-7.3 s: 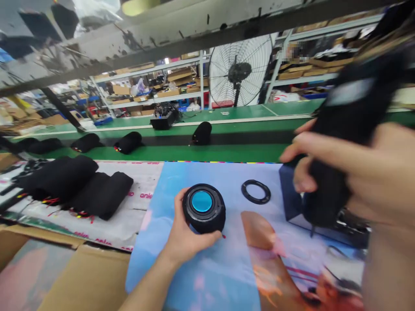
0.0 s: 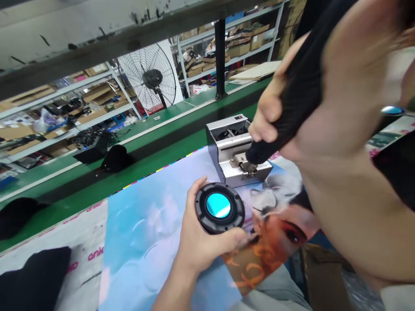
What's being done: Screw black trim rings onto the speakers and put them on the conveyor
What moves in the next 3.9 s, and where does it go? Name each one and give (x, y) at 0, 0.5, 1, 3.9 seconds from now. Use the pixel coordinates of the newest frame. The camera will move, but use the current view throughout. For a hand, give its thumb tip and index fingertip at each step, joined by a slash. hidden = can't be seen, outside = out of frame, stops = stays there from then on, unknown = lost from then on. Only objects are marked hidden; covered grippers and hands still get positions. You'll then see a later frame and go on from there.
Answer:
black electric screwdriver: (298, 86) (281, 101) (303, 78) hidden
left hand: (250, 231)/(206, 181) (248, 226)/(207, 183) (249, 230)/(207, 184) (246, 229)/(212, 189)

